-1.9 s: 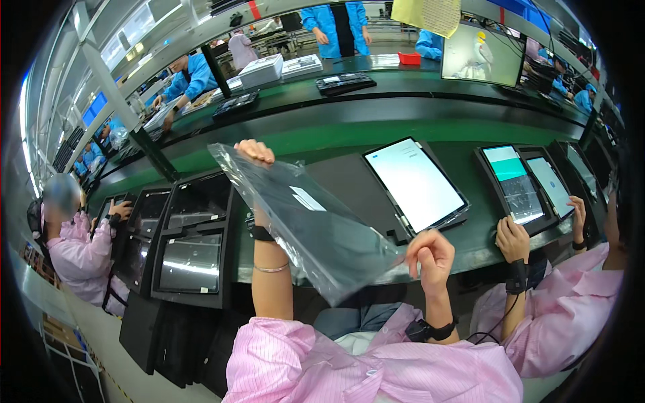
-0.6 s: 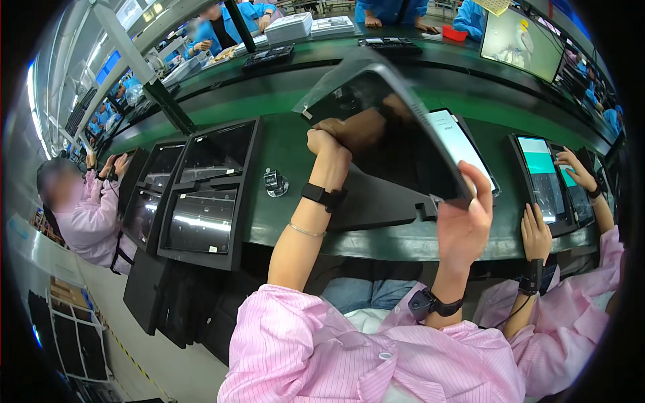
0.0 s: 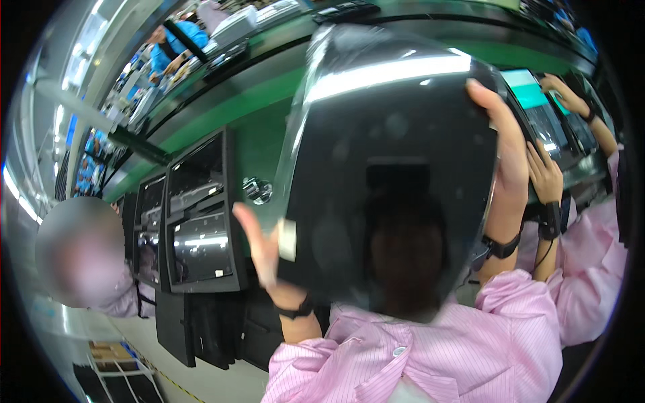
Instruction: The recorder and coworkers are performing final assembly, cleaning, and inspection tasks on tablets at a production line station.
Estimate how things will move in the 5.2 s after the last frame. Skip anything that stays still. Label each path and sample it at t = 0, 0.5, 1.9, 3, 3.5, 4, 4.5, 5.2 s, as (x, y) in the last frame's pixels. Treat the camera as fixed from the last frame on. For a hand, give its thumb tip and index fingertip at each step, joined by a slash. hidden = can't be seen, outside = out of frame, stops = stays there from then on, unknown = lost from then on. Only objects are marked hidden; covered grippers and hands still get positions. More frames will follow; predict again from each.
dark gray tablet with clear protective film: (383, 171) (370, 222) (504, 185) (493, 189) (418, 198) (398, 209) (376, 198) (384, 190)
left hand: (241, 209)/(294, 191) (292, 265)/(308, 260) (399, 216)/(407, 236) (451, 373)/(436, 358) (330, 273)/(315, 240) (259, 200)/(258, 177) (285, 209)/(285, 172) (289, 233)/(291, 205)
right hand: (470, 96)/(454, 89) (425, 123)/(410, 126) (323, 237)/(303, 239) (425, 140)/(408, 162) (528, 141)/(510, 125) (552, 230)/(541, 190) (490, 107)/(447, 95) (495, 160)/(459, 115)

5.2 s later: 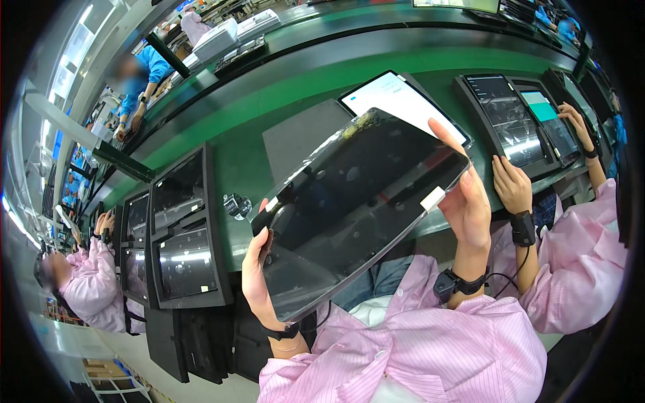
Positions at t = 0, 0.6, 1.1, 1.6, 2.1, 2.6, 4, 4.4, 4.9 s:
dark gray tablet with clear protective film: (358, 207) (297, 176) (315, 172) (314, 177) (300, 159) (268, 204) stops
dark gray tablet with clear protective film: (405, 106) (405, 106) (405, 106) (405, 106) (405, 106) (405, 106) (338, 159) (348, 228) (343, 224)
left hand: (268, 250)/(269, 223) (265, 228)/(239, 212) (301, 237)/(280, 222) (277, 225)/(258, 207) (286, 208)/(262, 193) (289, 207)/(263, 191) (330, 217)/(321, 185) (320, 272)/(316, 237) (314, 276)/(310, 243)
right hand: (468, 172)/(433, 128) (427, 123)/(437, 98) (440, 134)/(451, 111) (361, 152)/(360, 132) (337, 131)/(350, 122) (422, 107)/(430, 90) (432, 157)/(427, 124) (419, 96)/(393, 76) (424, 114)/(404, 119)

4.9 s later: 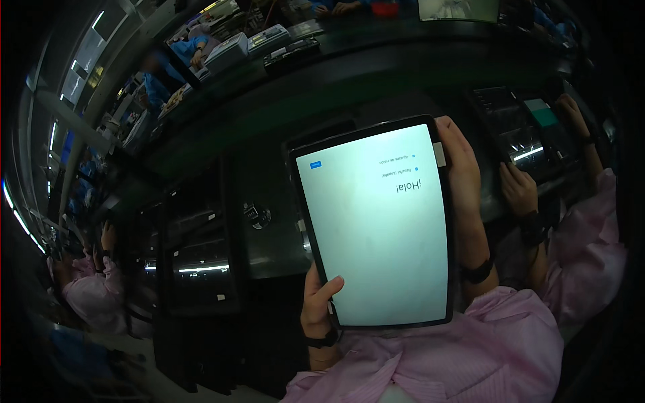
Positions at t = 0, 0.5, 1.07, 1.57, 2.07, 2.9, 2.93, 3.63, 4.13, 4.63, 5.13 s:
dark gray tablet with clear protective film: (375, 224) (379, 230) (345, 173) (371, 250) (375, 199) (390, 187) (390, 188) (393, 186) (392, 189) (394, 181) (392, 190)
left hand: (338, 280)/(334, 248) (337, 284)/(334, 252) (349, 250)/(334, 225) (237, 295)/(261, 222) (267, 233)/(295, 221) (363, 240)/(351, 185) (364, 239)/(351, 183) (357, 246)/(324, 175) (109, 319)/(47, 295) (93, 336)/(43, 302) (329, 235)/(318, 199)
right hand: (442, 123)/(425, 128) (444, 130)/(406, 116) (498, 221)/(433, 190) (446, 187)/(423, 178) (420, 158)/(413, 153) (414, 160)/(408, 157) (414, 160)/(408, 157) (415, 156)/(409, 158) (405, 138)/(394, 139) (416, 151)/(411, 150) (433, 155)/(431, 151)

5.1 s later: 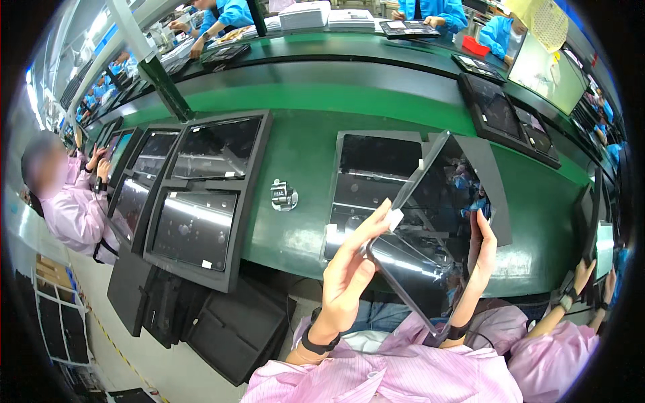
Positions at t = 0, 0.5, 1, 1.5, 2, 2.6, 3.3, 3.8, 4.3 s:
dark gray tablet with clear protective film: (433, 232) (444, 233) (443, 239) (446, 236) (479, 280) (509, 309) (500, 319) (416, 228) (443, 257)
left hand: (376, 264)/(381, 221) (335, 235)/(321, 193) (289, 199)/(282, 176) (382, 265)/(387, 246) (494, 291)/(470, 317) (406, 351)/(398, 361) (450, 391)/(445, 386) (403, 377)/(387, 273) outside/(387, 331)
right hand: (480, 215)/(478, 209) (491, 221)/(486, 213) (485, 221)/(480, 215) (495, 224)/(491, 214) (454, 234)/(444, 232) (510, 253)/(488, 267) (493, 212)/(466, 234) (459, 116)/(432, 131) (484, 237)/(470, 214)

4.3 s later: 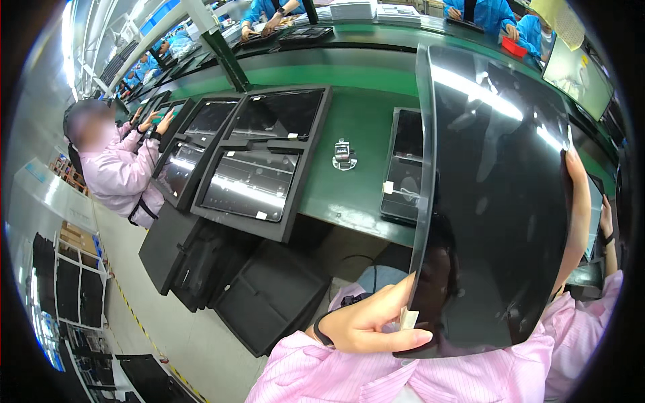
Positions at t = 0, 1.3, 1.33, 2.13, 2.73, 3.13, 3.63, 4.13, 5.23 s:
dark gray tablet with clear protective film: (489, 207) (478, 176) (477, 175) (490, 176) (471, 189) (461, 206) (454, 222) (457, 215) (523, 235)
left hand: (421, 342)/(446, 263) (443, 167)/(422, 188) (442, 166)/(422, 189) (442, 187)/(450, 185) (421, 197)/(429, 175) (410, 168)/(430, 160) (388, 175)/(409, 162) (395, 169)/(424, 154) (502, 347)/(503, 336)
right hand: (520, 203)/(509, 185) (523, 183)/(521, 168) (524, 183)/(524, 167) (532, 201)/(528, 190) (557, 189)/(538, 179) (531, 199)/(527, 192) (531, 207)/(533, 193) (535, 208)/(533, 194) (477, 196)/(466, 199)

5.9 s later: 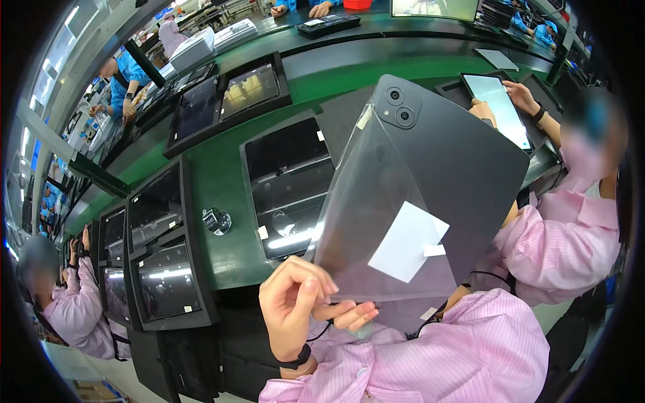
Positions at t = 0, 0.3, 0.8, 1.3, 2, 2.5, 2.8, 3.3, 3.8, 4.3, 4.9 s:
dark gray tablet with clear protective film: (428, 196) (430, 187) (430, 155) (459, 141) (326, 184) (331, 174) (359, 230) (320, 257) (365, 228) (359, 247) (350, 255)
left hand: (311, 273)/(316, 294) (311, 263)/(315, 285) (378, 189)/(365, 218) (443, 240)/(418, 257) (184, 95)/(250, 88) (216, 258)/(215, 171) (200, 264)/(240, 194) (191, 228)/(221, 211) (256, 211)/(295, 169) (246, 221)/(281, 186) (243, 248)/(259, 204)
right hand: (318, 293)/(343, 305) (303, 290)/(327, 305) (275, 191)/(277, 211) (376, 155)/(370, 172) (413, 117)/(388, 123) (438, 139)/(422, 135) (499, 289)/(486, 253) (452, 316)/(453, 289) (457, 150)/(444, 140) (438, 161)/(427, 153) (438, 162)/(436, 168)

